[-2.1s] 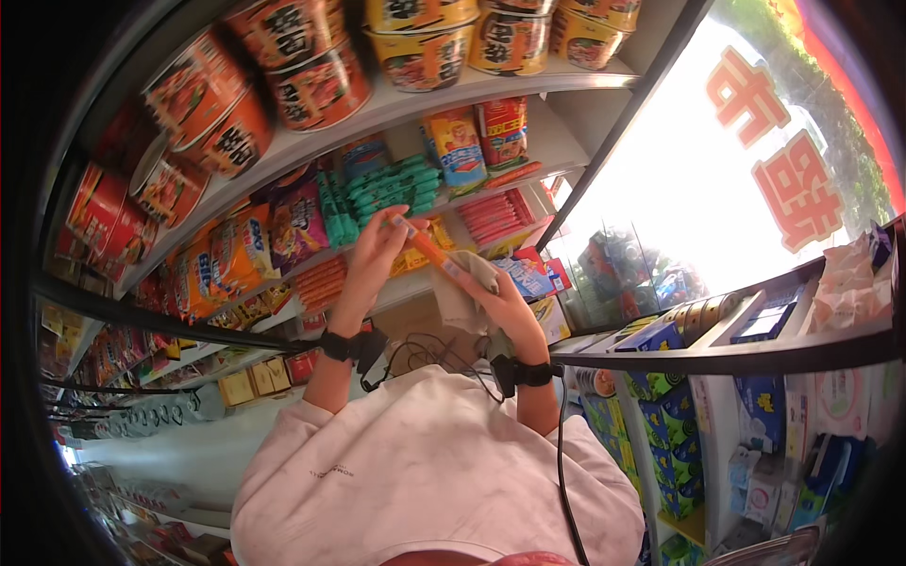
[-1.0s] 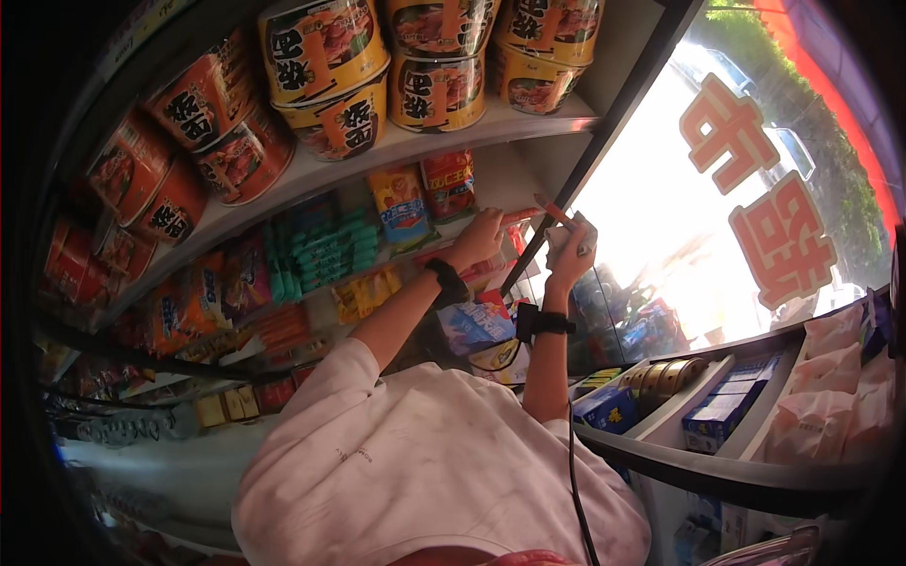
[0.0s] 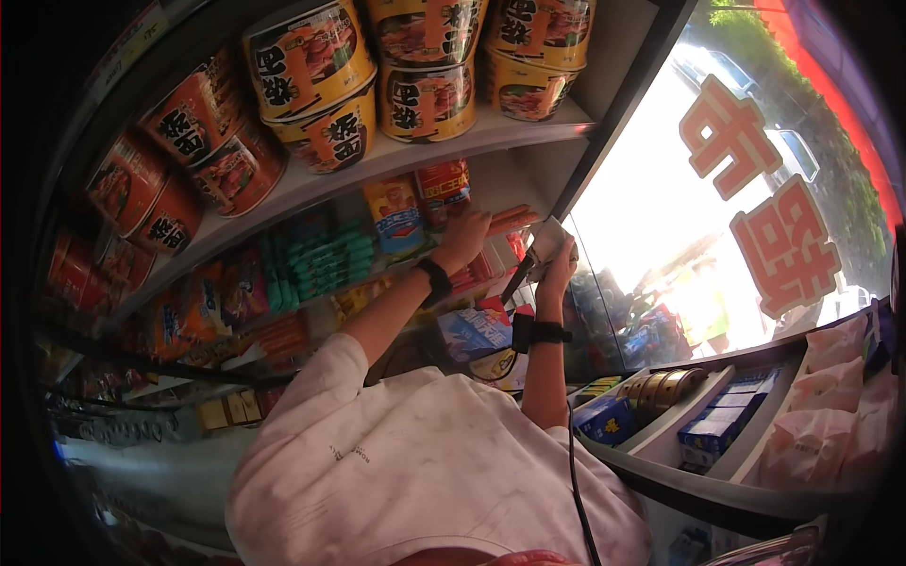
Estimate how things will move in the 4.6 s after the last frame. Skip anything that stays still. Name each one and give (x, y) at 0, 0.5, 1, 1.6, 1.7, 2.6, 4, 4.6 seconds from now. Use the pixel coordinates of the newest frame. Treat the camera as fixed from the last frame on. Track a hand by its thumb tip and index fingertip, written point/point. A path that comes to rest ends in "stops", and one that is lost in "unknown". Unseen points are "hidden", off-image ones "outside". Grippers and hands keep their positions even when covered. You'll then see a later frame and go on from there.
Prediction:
grey wiping cloth: (546, 243) (497, 269) (373, 321) (311, 325) (316, 326) (265, 370) (334, 502) (392, 538)
orange sausage stick: hidden hidden hidden hidden hidden (238, 406) (295, 495) (348, 527)
left hand: (481, 229)/(487, 220) (443, 320)/(433, 316) (328, 344)/(334, 345) (274, 348)/(268, 333) (276, 343)/(275, 328) (238, 398)/(250, 397) (303, 485)/(297, 466) (333, 510)/(344, 500)
right hand: (573, 238)/(557, 233) (517, 256)/(505, 253) (373, 315)/(375, 316) (305, 330)/(314, 314) (307, 328)/(316, 312) (268, 343)/(258, 336) (327, 503)/(322, 482) (382, 537)/(370, 520)

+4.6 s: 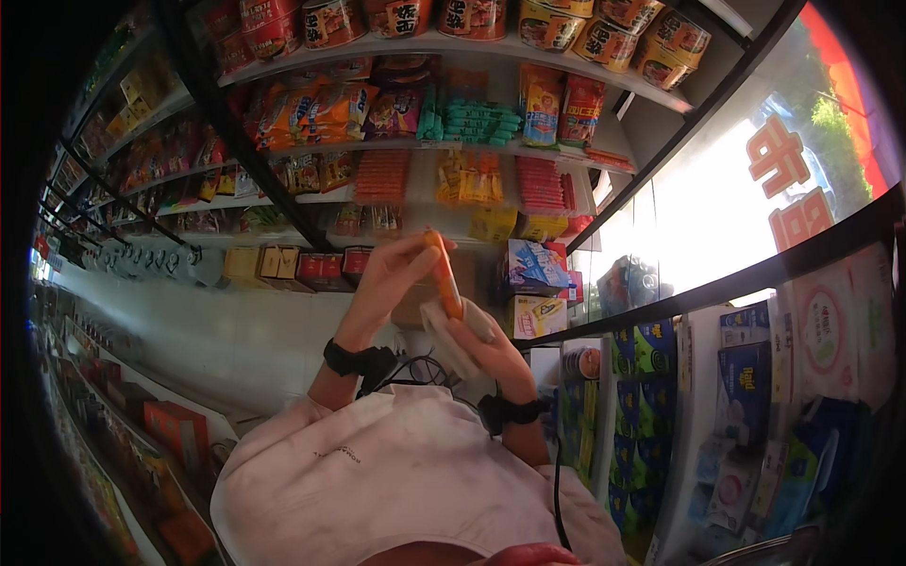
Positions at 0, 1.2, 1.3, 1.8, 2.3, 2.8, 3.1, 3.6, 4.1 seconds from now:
grey wiping cloth: (456, 334) (487, 224) (483, 216) (493, 197) (596, 193) (625, 182) (623, 183) (620, 187) (535, 191)
orange sausage stick: (443, 273) (423, 232) (423, 231) (475, 198) (572, 185) (608, 149) (608, 151) (605, 149) hidden
left hand: (435, 253)/(447, 253) (419, 248)/(418, 243) (420, 250)/(422, 251) (445, 212)/(452, 209) (546, 179)/(546, 185) (595, 147)/(594, 148) (595, 156)/(596, 151) (584, 157)/(584, 149) (479, 214)/(475, 221)
right hand: (451, 322)/(440, 309) (532, 188)/(506, 210) (525, 188)/(495, 200) (524, 193)/(522, 186) (608, 192)/(600, 188) (646, 184)/(643, 182) (644, 187)/(639, 182) (640, 189)/(635, 182) (551, 188)/(549, 183)

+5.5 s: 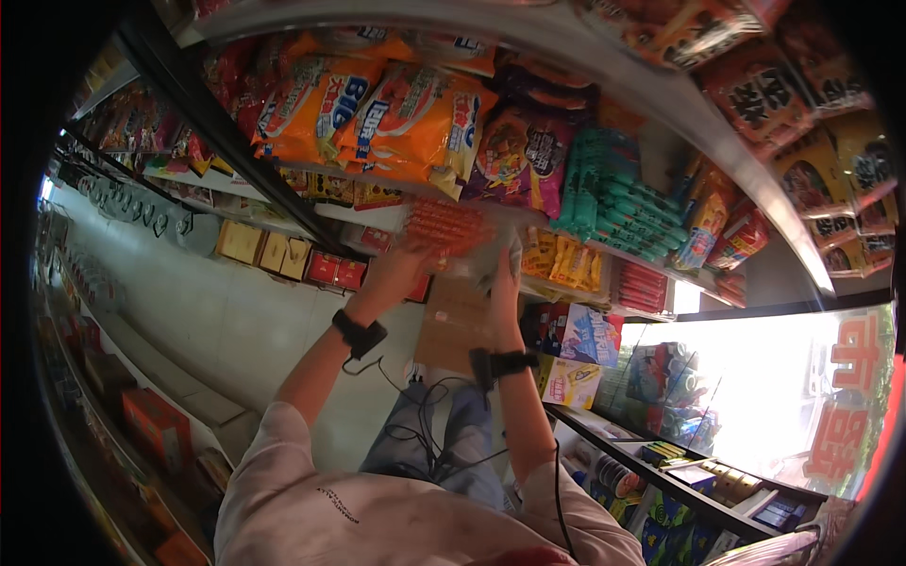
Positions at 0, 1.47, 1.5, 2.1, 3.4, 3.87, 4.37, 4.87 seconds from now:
grey wiping cloth: (510, 260) outside outside outside (600, 431) (658, 404) (716, 359) (715, 349)
orange sausage stick: (450, 250) outside outside outside (613, 436) (659, 408) (710, 333) (731, 291)
left hand: (426, 262)/(436, 247) outside outside outside (549, 464)/(557, 441) (612, 414)/(621, 391) (698, 318)/(698, 309) (721, 284)/(717, 276)
right hand: (506, 251)/(496, 247) outside outside outside (637, 450)/(634, 407) (683, 422)/(681, 392) (727, 359)/(720, 346) (733, 356)/(726, 343)

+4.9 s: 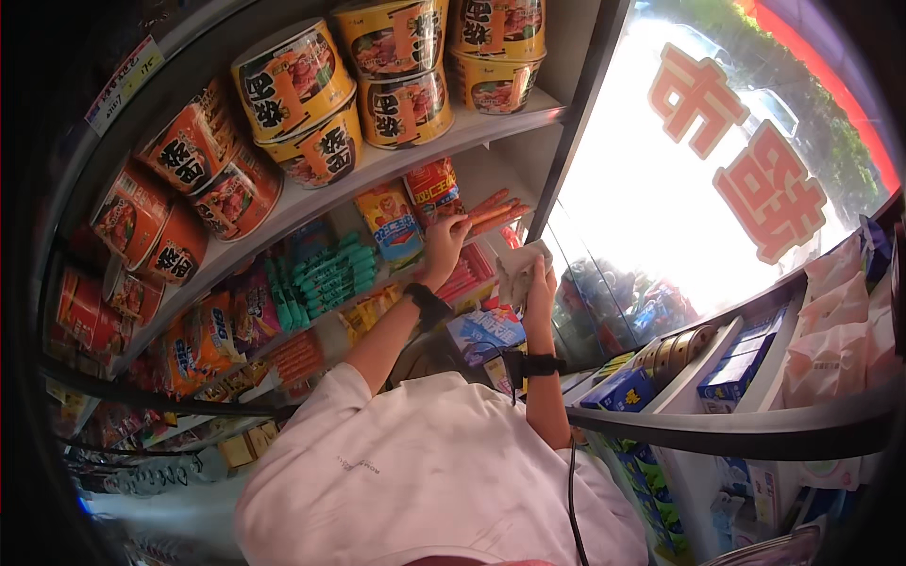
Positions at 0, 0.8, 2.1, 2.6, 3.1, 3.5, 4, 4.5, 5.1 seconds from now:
grey wiping cloth: (520, 269) (451, 315) (325, 345) (304, 383) (330, 413) (376, 490) (504, 527) (480, 545) (409, 532)
orange sausage stick: hidden hidden (305, 370) (308, 398) (317, 458) (391, 503) (512, 506) (436, 545) (394, 517)
left hand: (468, 222)/(465, 218) (425, 335)/(426, 337) (301, 370)/(296, 364) (302, 425)/(309, 415) (307, 492)/(301, 477) (368, 532)/(376, 520) (464, 556)/(456, 538) (425, 560)/(425, 537) (398, 509)/(402, 491)
right hand: (542, 257)/(532, 252) (471, 296)/(462, 293) (319, 346)/(325, 338) (309, 374)/(301, 376) (329, 429)/(336, 392) (396, 513)/(384, 484) (502, 531)/(492, 506) (472, 556)/(467, 535) (394, 548)/(387, 533)

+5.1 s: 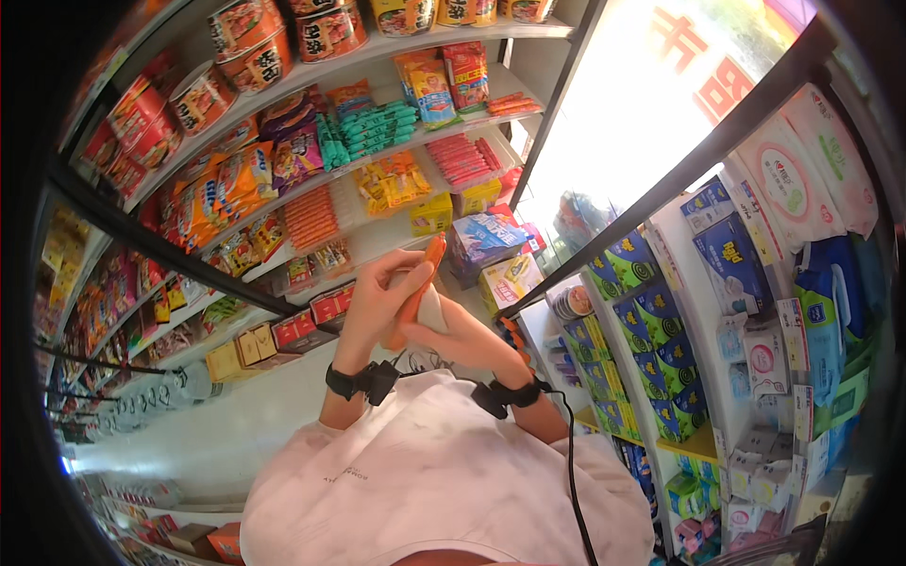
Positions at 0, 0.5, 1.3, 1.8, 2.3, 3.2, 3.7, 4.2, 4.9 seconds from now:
grey wiping cloth: (429, 311) (404, 234) (483, 156) (539, 152) (548, 151) (552, 147) (554, 150) (552, 152) (446, 188)
orange sausage stick: (418, 287) (398, 231) (460, 156) (506, 92) (519, 96) (517, 85) hidden hidden hidden
left hand: (426, 268)/(431, 259) (381, 250)/(379, 218) (426, 171)/(427, 162) (498, 94)/(492, 94) (515, 100)/(512, 102) (515, 94)/(511, 93) (503, 97)/(498, 97) (516, 98)/(509, 98) (407, 199)/(406, 202)
right hand: (410, 330)/(404, 318) (394, 234)/(396, 224) (485, 141)/(476, 142) (547, 139)/(537, 137) (561, 141)/(551, 140) (566, 138)/(556, 136) (566, 141)/(555, 140) (564, 144)/(554, 142) (454, 177)/(445, 179)

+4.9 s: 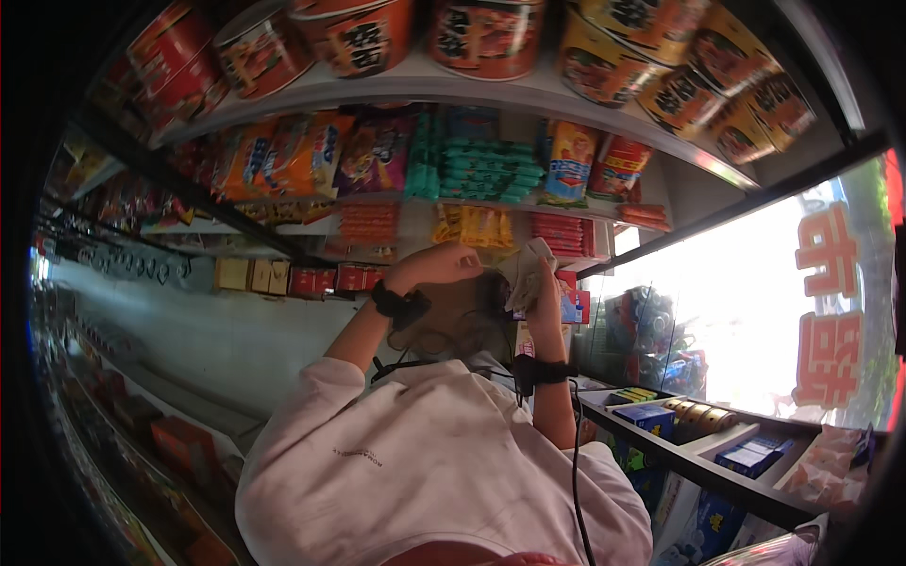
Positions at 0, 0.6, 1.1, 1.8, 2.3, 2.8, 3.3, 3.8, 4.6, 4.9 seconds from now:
grey wiping cloth: (524, 273) (414, 226) (393, 226) (396, 271) (474, 338) (555, 444) (534, 461) (508, 476) (462, 358) (466, 329)
orange sausage stick: hidden hidden hidden (373, 281) (404, 372) (526, 455) (549, 437) (479, 458) (472, 353) (436, 357)
left hand: (477, 273)/(474, 270) (348, 243)/(348, 241) (357, 231)/(359, 222) (357, 301)/(362, 281) (387, 388)/(387, 366) (457, 458)/(477, 447) (494, 472)/(495, 442) (460, 445)/(466, 418) (443, 413)/(443, 337) (431, 373)/(439, 315)
right hand: (539, 267)/(528, 260) (404, 229)/(417, 215) (385, 234)/(398, 228) (412, 257)/(390, 256) (506, 338)/(473, 313) (567, 457)/(548, 432) (535, 461)/(548, 433) (494, 482)/(495, 455) (454, 359)/(452, 331) (493, 317)/(483, 291)

